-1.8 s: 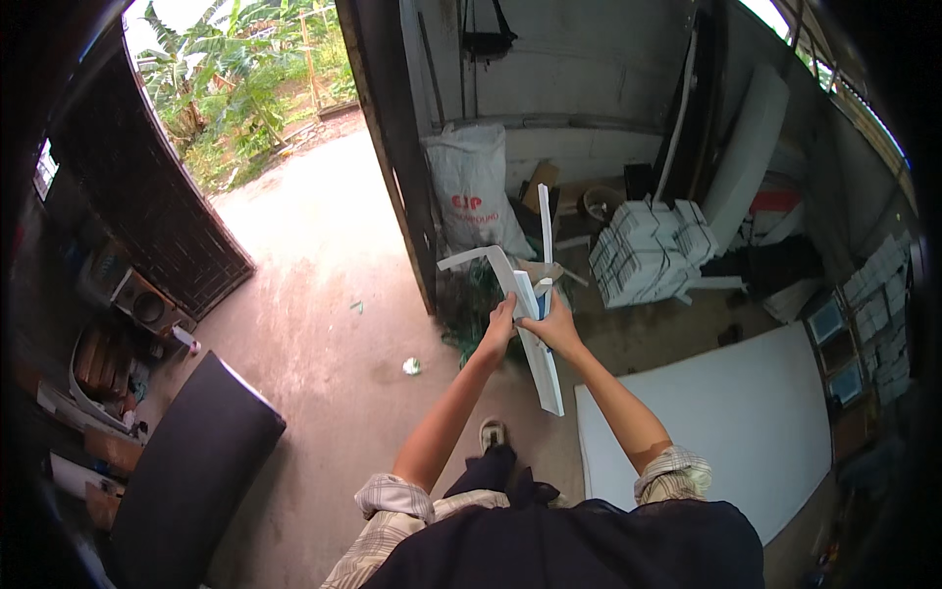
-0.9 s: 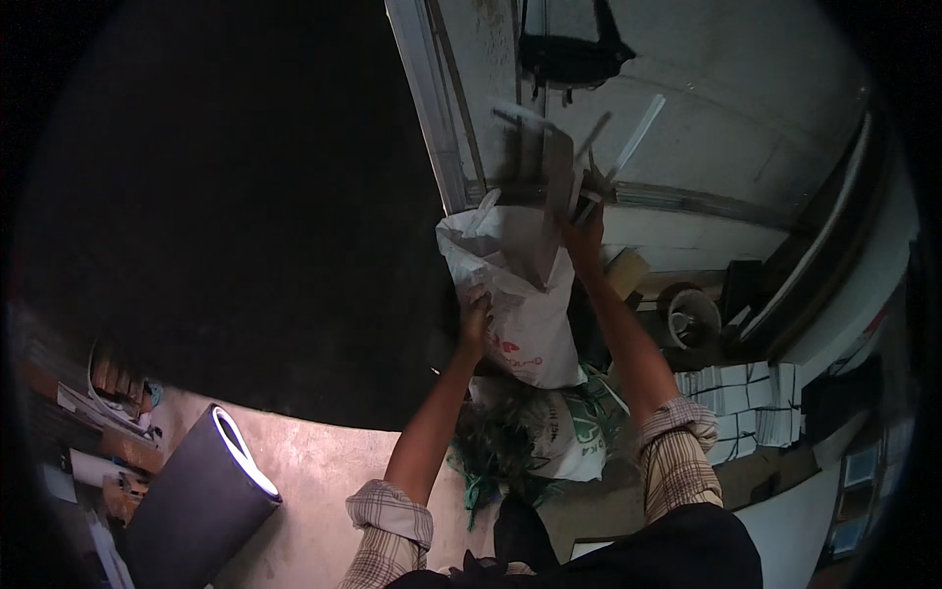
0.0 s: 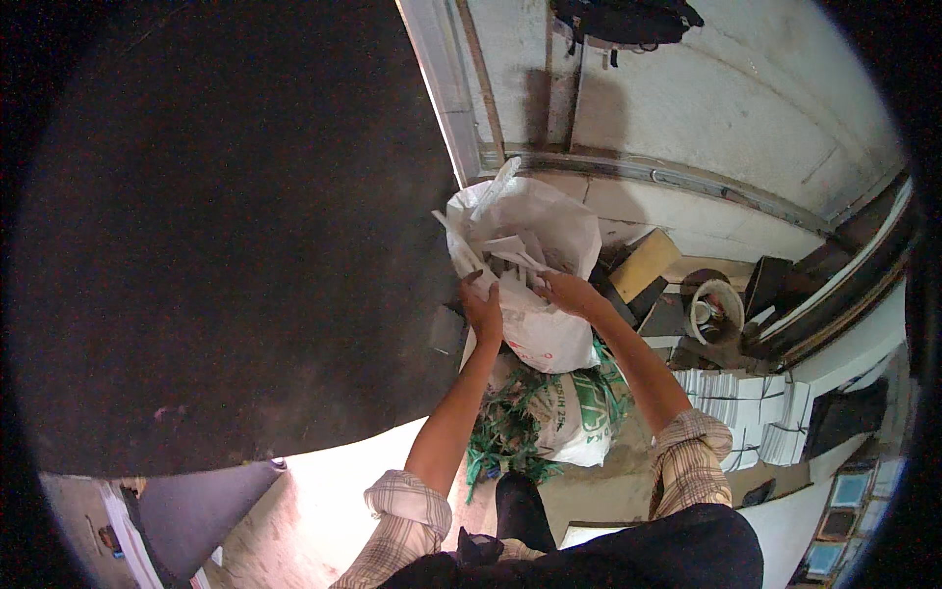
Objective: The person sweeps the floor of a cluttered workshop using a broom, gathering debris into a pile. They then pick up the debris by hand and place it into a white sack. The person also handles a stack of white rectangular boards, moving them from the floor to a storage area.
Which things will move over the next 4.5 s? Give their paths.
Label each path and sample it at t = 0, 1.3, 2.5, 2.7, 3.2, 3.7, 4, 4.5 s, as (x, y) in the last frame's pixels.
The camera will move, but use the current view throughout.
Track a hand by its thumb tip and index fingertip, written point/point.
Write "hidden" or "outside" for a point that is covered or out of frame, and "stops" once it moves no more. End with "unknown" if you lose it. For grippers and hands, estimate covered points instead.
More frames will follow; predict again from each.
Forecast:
white sack with red lettering: (530, 277) hidden hidden hidden hidden hidden hidden (443, 448)
left hand: (499, 286)/(482, 273) outside outside outside outside outside outside outside
right hand: (543, 293)/(546, 280) outside outside outside outside outside outside outside

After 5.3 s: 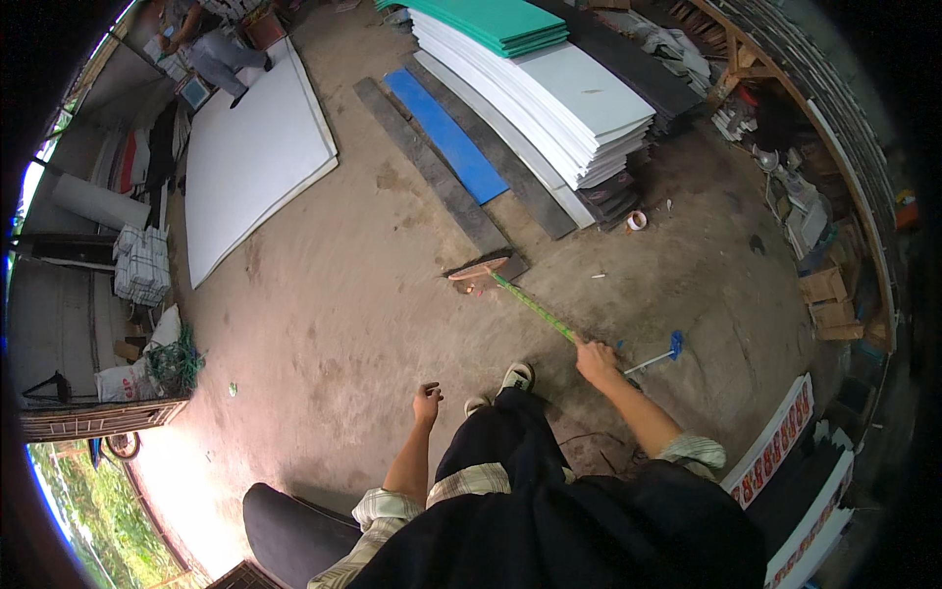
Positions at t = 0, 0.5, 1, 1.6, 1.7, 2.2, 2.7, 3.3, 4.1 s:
green-handled broom: (537, 308) (601, 316) (696, 263) (677, 275) (686, 267) (691, 261) (752, 211) (753, 222) (720, 233)
brown tape roll: (636, 221) (636, 221) (636, 221) (621, 236) stops
left hand: (436, 390)/(436, 383) (473, 396)/(472, 391) (569, 343)/(565, 339) (586, 333)/(581, 329) (596, 317)/(590, 314) (620, 273)/(616, 272) (652, 241)/(647, 240) (717, 257)/(710, 256) (709, 294)/(702, 295)
right hand: (586, 356)/(579, 334) (650, 371)/(649, 356) (725, 293)/(726, 294) (716, 290)/(714, 287) (727, 283)/(724, 279) (730, 266)/(728, 267) (779, 218)/(776, 219) (784, 221)/(783, 223) (772, 237)/(768, 237)

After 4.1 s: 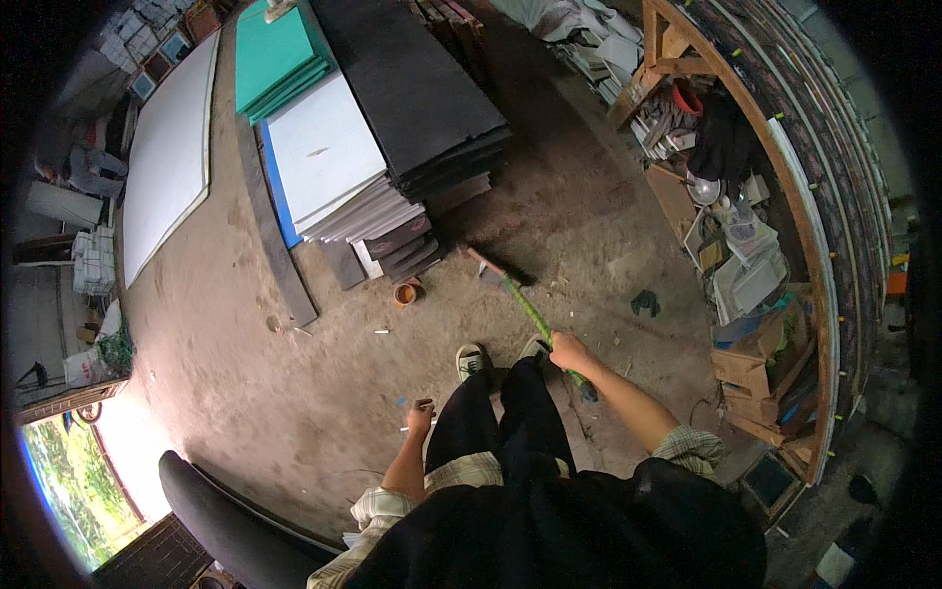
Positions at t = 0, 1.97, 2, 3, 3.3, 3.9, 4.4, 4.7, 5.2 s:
green-handled broom: (528, 308) (633, 427) (625, 424) (539, 350) (508, 351) (502, 360) (553, 401) (600, 480) (583, 415)
dark green scrap: (645, 303) (645, 303) (645, 303) (473, 286) (404, 331) (398, 340) stops
grey scraps: (617, 244) (617, 244) (617, 244) (472, 302) (390, 355) (382, 361) stops
left hand: (432, 405)/(429, 401) (493, 448)/(489, 442) (490, 448)/(486, 442) (491, 472)/(486, 467) (502, 468)/(497, 463) (540, 487)/(535, 484) (570, 483)/(564, 482) (648, 474)/(644, 474) (649, 459)/(645, 460)
right hand: (557, 355)/(559, 349) (629, 445)/(630, 448) (621, 446)/(623, 448) (561, 378)/(563, 373) (550, 363)/(541, 354) (553, 358)/(545, 351) (605, 386)/(584, 375) (631, 452)/(615, 450) (609, 393)/(599, 389)

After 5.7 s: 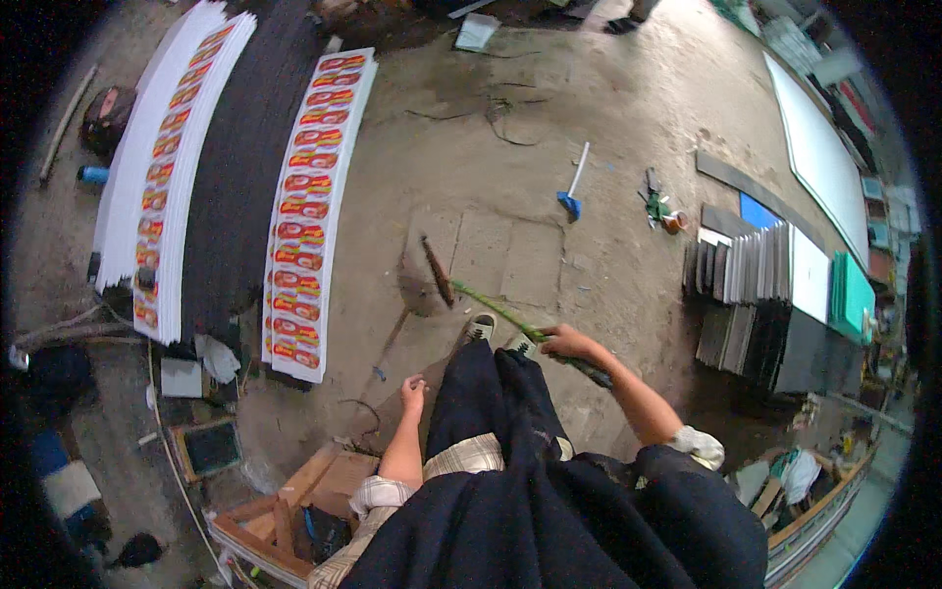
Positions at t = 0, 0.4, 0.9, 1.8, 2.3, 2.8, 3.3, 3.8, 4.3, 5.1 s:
green-handled broom: (505, 315) (554, 300) (508, 310) (580, 340) (637, 313) (546, 273) (390, 253) (510, 172) (375, 215) (454, 114)
left hand: (422, 380)/(420, 375) (425, 394)/(424, 389) (410, 372)/(409, 367) (447, 390)/(447, 384) (478, 408)/(476, 402) (459, 401)/(449, 396) (406, 341)/(402, 338) (362, 290)/(358, 290) (356, 271)/(355, 277) (375, 212)/(371, 220)
right hand: (543, 351)/(534, 336) (596, 335)/(590, 322) (551, 359)/(547, 341) (606, 389)/(604, 371) (656, 349)/(653, 344) (590, 316)/(581, 296) (425, 271)/(424, 261) (533, 201)/(537, 204) (402, 228)/(408, 226) (492, 133)/(490, 133)

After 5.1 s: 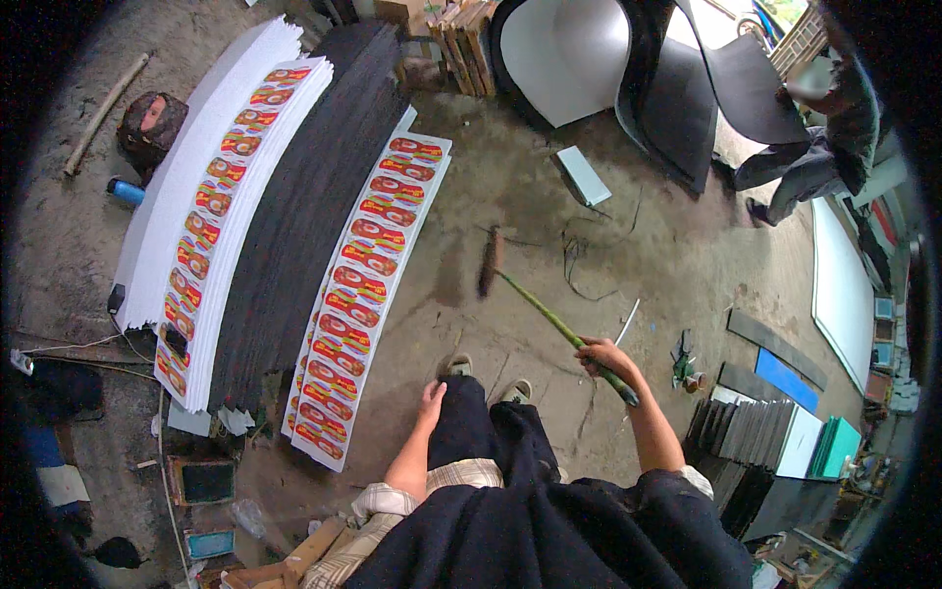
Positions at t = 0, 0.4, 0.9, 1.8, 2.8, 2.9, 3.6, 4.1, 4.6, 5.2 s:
green-handled broom: (546, 314) (470, 282) (622, 301) (503, 384) (590, 435) (622, 438) (635, 496) (685, 476) (494, 406) (579, 367)
white stick with blue head: (626, 327) (626, 327) (626, 327) (626, 327) (626, 327) (626, 327) (626, 327) (652, 344) stops
tangled thin black cord: (577, 258) (577, 258) (615, 272) (632, 275) stops
left hand: (444, 383)/(435, 379) (413, 372)/(407, 374) (420, 336)/(417, 337) (427, 445)/(423, 444) (471, 409)/(467, 405) (475, 420)/(471, 416) (557, 446)/(546, 439) (532, 456)/(524, 453) (453, 441)/(451, 437) (417, 394)/(414, 391)
right hand: (580, 353)/(575, 342) (494, 307)/(492, 301) (631, 334)/(631, 338) (531, 415)/(528, 402) (599, 478)/(599, 464) (627, 475)/(627, 465) (635, 537)/(638, 521) (677, 513)/(682, 496) (517, 440)/(514, 425) (592, 406)/(592, 400)

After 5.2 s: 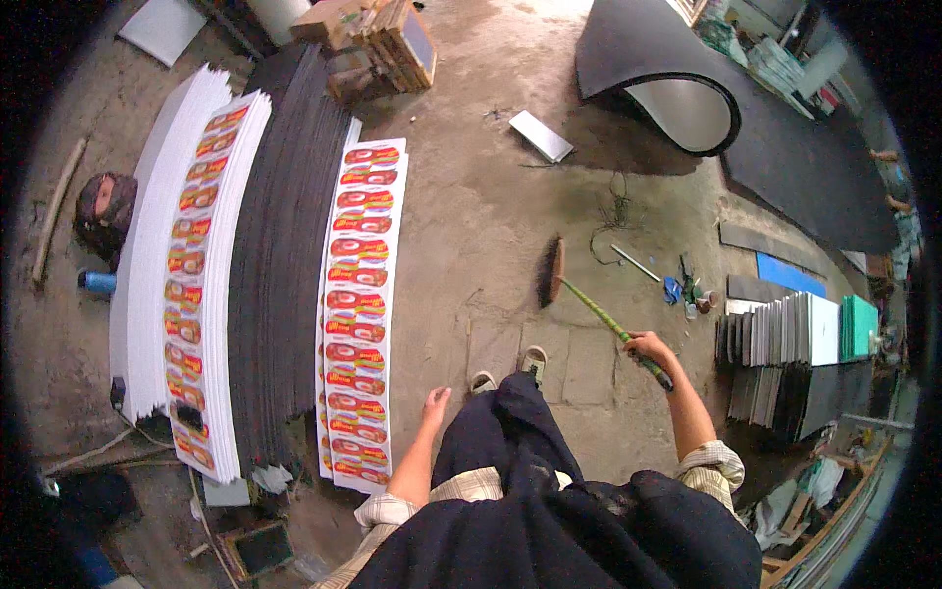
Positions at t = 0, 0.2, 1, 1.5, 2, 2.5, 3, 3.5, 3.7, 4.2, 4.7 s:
green-handled broom: (598, 312) (621, 299) (626, 240) (655, 256) (494, 339) (633, 305) (547, 319) (695, 285) (717, 276) (677, 179) (725, 210)
tangled thin black cord: (614, 216) (614, 216) (614, 216) (638, 209) (640, 220) (640, 220) (640, 220) (640, 220) (662, 208) (692, 178) (719, 180)
left hand: (448, 390)/(443, 389) (465, 365)/(459, 364) (496, 314)/(488, 317) (505, 323)/(498, 325) (439, 382)/(436, 384) (450, 381)/(447, 382) (471, 354)/(466, 354) (536, 340)/(528, 343) (556, 311)/(547, 314) (572, 242)/(560, 250) (616, 178)/(606, 185)
right hand: (623, 346)/(620, 341) (634, 331)/(630, 330) (651, 271)/(650, 271) (667, 292)/(664, 282) (528, 365)/(522, 352) (646, 343)/(644, 334) (580, 349)/(575, 336) (711, 315)/(706, 311) (731, 305)/(725, 298) (686, 202)/(680, 197) (739, 234)/(734, 235)

